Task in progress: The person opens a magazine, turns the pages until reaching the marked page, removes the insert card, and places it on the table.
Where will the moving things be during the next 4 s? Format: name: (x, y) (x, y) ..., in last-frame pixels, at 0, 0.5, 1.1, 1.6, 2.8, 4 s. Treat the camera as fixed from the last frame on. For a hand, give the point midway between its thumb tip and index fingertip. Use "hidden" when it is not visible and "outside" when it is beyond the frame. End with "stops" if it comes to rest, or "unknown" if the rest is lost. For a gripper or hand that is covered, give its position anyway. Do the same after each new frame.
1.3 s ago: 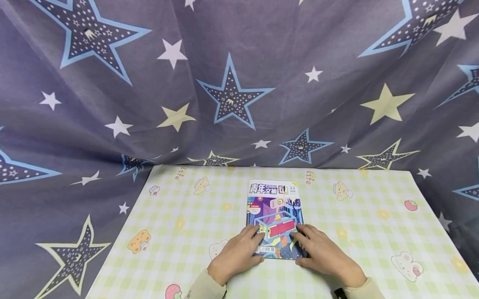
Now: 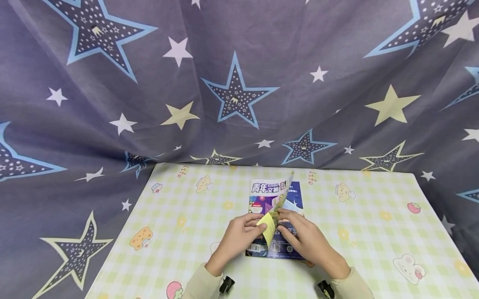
colorful magazine: (275, 218) (271, 217) (248, 216) stops
left hand: (259, 219) (236, 221) (187, 233) (183, 233) (254, 220) (234, 219)
right hand: (272, 222) (275, 228) (284, 245) (288, 239) (273, 226) (272, 227)

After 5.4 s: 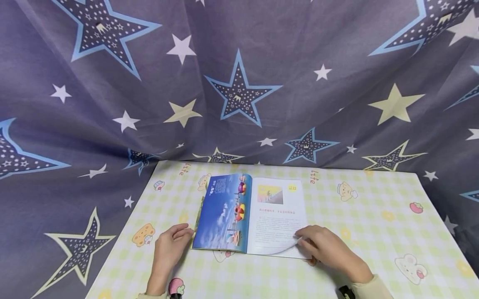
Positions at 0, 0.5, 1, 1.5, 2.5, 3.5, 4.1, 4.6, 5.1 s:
left hand: (186, 225) (221, 217) (254, 215) (251, 217) (190, 225) (206, 222) (255, 217) (258, 220) (206, 220)
right hand: (289, 236) (288, 223) (274, 223) (271, 225) (283, 243) (292, 222) (279, 219) (275, 221) (279, 242)

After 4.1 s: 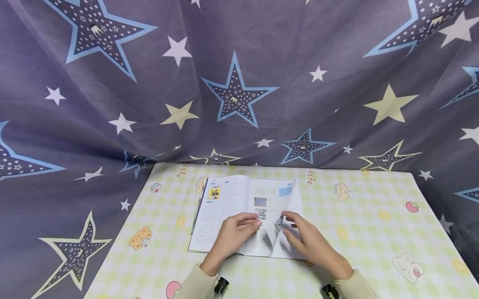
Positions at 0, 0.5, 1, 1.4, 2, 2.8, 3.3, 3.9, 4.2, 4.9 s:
left hand: (253, 218) (255, 221) (204, 222) (187, 227) (186, 233) (207, 220) (247, 215) (244, 220) (213, 222) (186, 225)
right hand: (277, 220) (273, 222) (277, 243) (277, 244) (282, 240) (285, 221) (274, 215) (269, 223) (272, 243) (278, 240)

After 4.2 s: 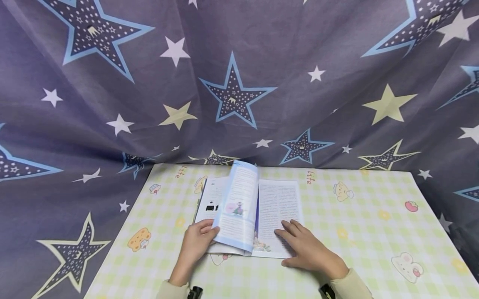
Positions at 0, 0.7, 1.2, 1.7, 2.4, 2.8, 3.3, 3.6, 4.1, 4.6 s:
left hand: (212, 223) (185, 226) (202, 223) (237, 218) (236, 222) (206, 224) (189, 230) (188, 231) (185, 228) (216, 219)
right hand: (271, 243) (277, 240) (286, 222) (276, 224) (269, 230) (272, 238) (274, 245) (275, 246) (287, 224) (278, 224)

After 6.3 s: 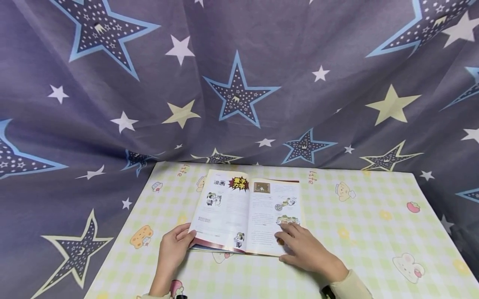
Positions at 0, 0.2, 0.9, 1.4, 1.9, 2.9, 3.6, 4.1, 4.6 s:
left hand: (189, 226) (187, 226) (193, 221) (234, 214) (254, 220) (189, 226) (186, 223) (211, 216) (249, 219)
right hand: (271, 245) (273, 245) (290, 228) (276, 230) (267, 234) (269, 244) (289, 229) (280, 228) (268, 233)

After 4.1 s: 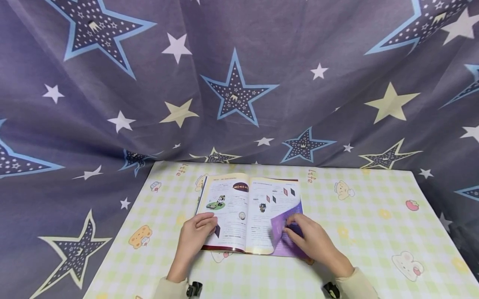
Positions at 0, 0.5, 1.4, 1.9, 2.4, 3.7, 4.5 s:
left hand: (210, 216) (248, 218) (204, 224) (184, 226) (189, 223) (239, 218) (188, 227)
right hand: (279, 227) (267, 232) (265, 242) (268, 243) (282, 232) (266, 227) (266, 241)

